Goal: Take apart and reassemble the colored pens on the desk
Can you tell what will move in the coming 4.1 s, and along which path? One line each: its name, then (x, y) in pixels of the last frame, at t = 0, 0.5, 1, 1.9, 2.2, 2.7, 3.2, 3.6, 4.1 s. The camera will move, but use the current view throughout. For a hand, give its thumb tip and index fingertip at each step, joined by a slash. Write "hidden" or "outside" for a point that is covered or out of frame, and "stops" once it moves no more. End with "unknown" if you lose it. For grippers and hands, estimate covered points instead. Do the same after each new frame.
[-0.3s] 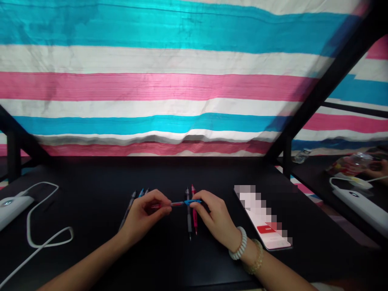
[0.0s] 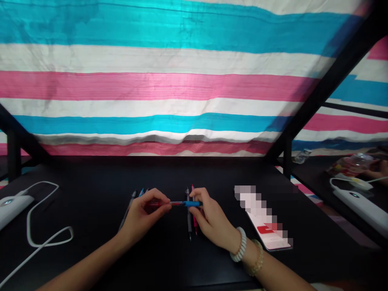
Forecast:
pen with blue grip and red top: (176, 204) (177, 205) (177, 206) (178, 215) (179, 217) (176, 205) (165, 212) (160, 214) (159, 210)
left hand: (170, 205)/(168, 204) (170, 206)/(168, 206) (171, 206)/(169, 207) (164, 215)/(173, 222) (164, 217)/(175, 225) (167, 207)/(163, 197) (163, 194)/(159, 178) (161, 195)/(159, 181) (160, 193)/(156, 180)
right hand: (192, 206)/(190, 199) (192, 207)/(190, 206) (188, 208)/(190, 210) (186, 207)/(201, 227) (186, 208)/(204, 227) (191, 204)/(187, 217) (192, 201)/(188, 210) stops

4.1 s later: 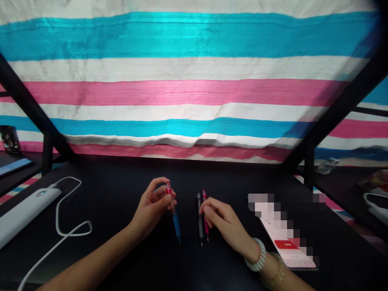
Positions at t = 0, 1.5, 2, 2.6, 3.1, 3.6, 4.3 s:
pen with blue grip and red top: (174, 212) (159, 205) (158, 210) (168, 198) stops
gray pen: (200, 219) (200, 219) (200, 219) (193, 222) (195, 213) (188, 214) (188, 216)
left hand: (173, 195)/(169, 182) (167, 187)/(165, 177) (169, 196)/(170, 190) (191, 227)/(202, 228) (181, 216)/(197, 209) (182, 215)/(181, 219) (184, 215)/(181, 226)
right hand: (203, 205)/(201, 214) (204, 203)/(202, 214) (206, 201)/(203, 211) (214, 193)/(211, 202) (200, 215)/(203, 228) (207, 218)/(198, 219) (204, 216)/(200, 222)

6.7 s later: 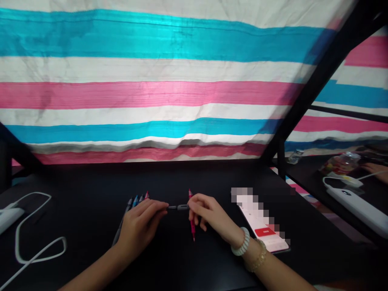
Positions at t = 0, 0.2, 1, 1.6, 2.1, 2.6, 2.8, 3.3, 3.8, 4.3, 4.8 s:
gray pen: (173, 208) (173, 208) (172, 207) (170, 206) (174, 199) (189, 197) (189, 197) (192, 193) (178, 196) (176, 201) (173, 205)
left hand: (163, 211)/(168, 207) (163, 209)/(169, 206) (163, 209)/(169, 206) (162, 207)/(162, 196) (158, 200)/(154, 198) (155, 195)/(154, 198) (154, 196)/(160, 190) (156, 197)/(156, 189) (159, 201)/(159, 197) (165, 206)/(163, 202) (165, 208)/(162, 205)
right hand: (187, 202)/(189, 209) (187, 202)/(192, 212) (188, 199)/(189, 212) (186, 211)/(188, 211) (194, 202)/(194, 203) (197, 199)/(198, 199) (198, 200)/(198, 198) (204, 195)/(203, 194) (203, 193)/(203, 193) (192, 202)/(194, 198) (193, 201)/(189, 205)

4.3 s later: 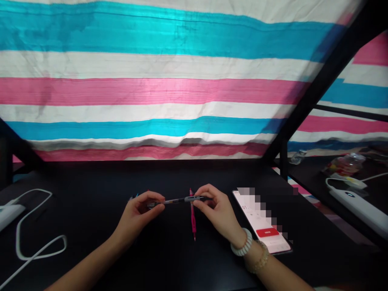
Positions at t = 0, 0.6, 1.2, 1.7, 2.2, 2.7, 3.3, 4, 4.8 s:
gray pen: (177, 200) (174, 204) (174, 202) (174, 203) (174, 205) (174, 207) (173, 211) (173, 217) (161, 216)
left hand: (166, 205)/(164, 201) (166, 207)/(163, 204) (165, 205)/(162, 202) (165, 205)/(163, 203) (165, 206)/(163, 203) (164, 208)/(163, 206) (162, 209)/(162, 211) (159, 212)/(162, 221) (154, 195)/(148, 184)
right hand: (193, 201)/(195, 197) (194, 200)/(190, 205) (194, 205)/(188, 197) (195, 205)/(191, 201) (192, 205)/(191, 210) (191, 208)/(191, 214) (189, 208)/(194, 228) (186, 213)/(198, 231) (197, 193)/(189, 205)

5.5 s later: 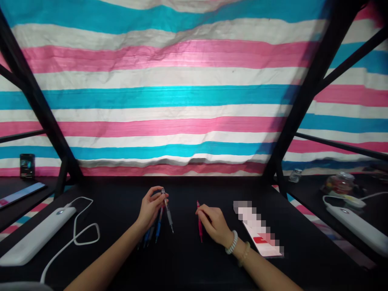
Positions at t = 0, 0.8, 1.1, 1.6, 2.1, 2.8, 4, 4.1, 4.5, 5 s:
gray pen: (168, 211) (167, 220) (164, 224) (166, 203) stops
pink pen: (199, 221) (199, 221) (200, 222) (197, 215) (188, 215) (186, 218) (185, 215) stops
left hand: (166, 195)/(162, 190) (174, 206)/(172, 197) (171, 207)/(170, 203) (174, 208)/(178, 200) (179, 215)/(186, 214) (179, 218)/(177, 223) (178, 215)/(180, 215) (178, 215)/(179, 217) (176, 213)/(178, 213) (174, 213)/(176, 217)
right hand: (200, 212)/(197, 218) (203, 205)/(202, 213) (199, 210)/(204, 218) (203, 220)/(204, 223) (195, 218)/(192, 219) (196, 221)/(195, 226) (196, 213)/(194, 225) (196, 214)/(193, 221) (196, 208)/(196, 220) (196, 211)/(194, 222)

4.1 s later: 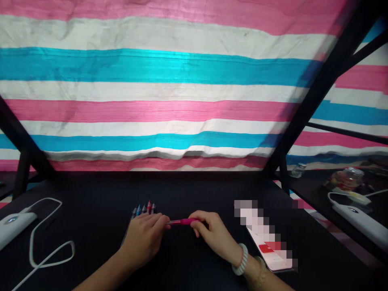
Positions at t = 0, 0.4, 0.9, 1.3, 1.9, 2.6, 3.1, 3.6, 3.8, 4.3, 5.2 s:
pink pen: (177, 221) (175, 218) (175, 220) (175, 222) (177, 221) (176, 217) (176, 218) (177, 221) (178, 217) (179, 213) (197, 202)
left hand: (168, 222)/(169, 224) (166, 219)/(168, 218) (162, 219)/(166, 222) (164, 220)/(170, 217) (167, 220)/(170, 221) (168, 218)/(170, 216) (167, 220)/(171, 217) (167, 223)/(170, 221) (168, 219)/(168, 217) (164, 210)/(159, 208) (162, 204)/(162, 204)
right hand: (191, 218)/(187, 228) (191, 212)/(190, 226) (190, 216)/(188, 229) (188, 218)/(184, 233) (187, 222)/(184, 222) (190, 213)/(190, 221) (190, 216)/(190, 219) (189, 216)/(189, 226) (189, 223)/(189, 220) (193, 218)/(194, 214) (202, 200)/(198, 209)

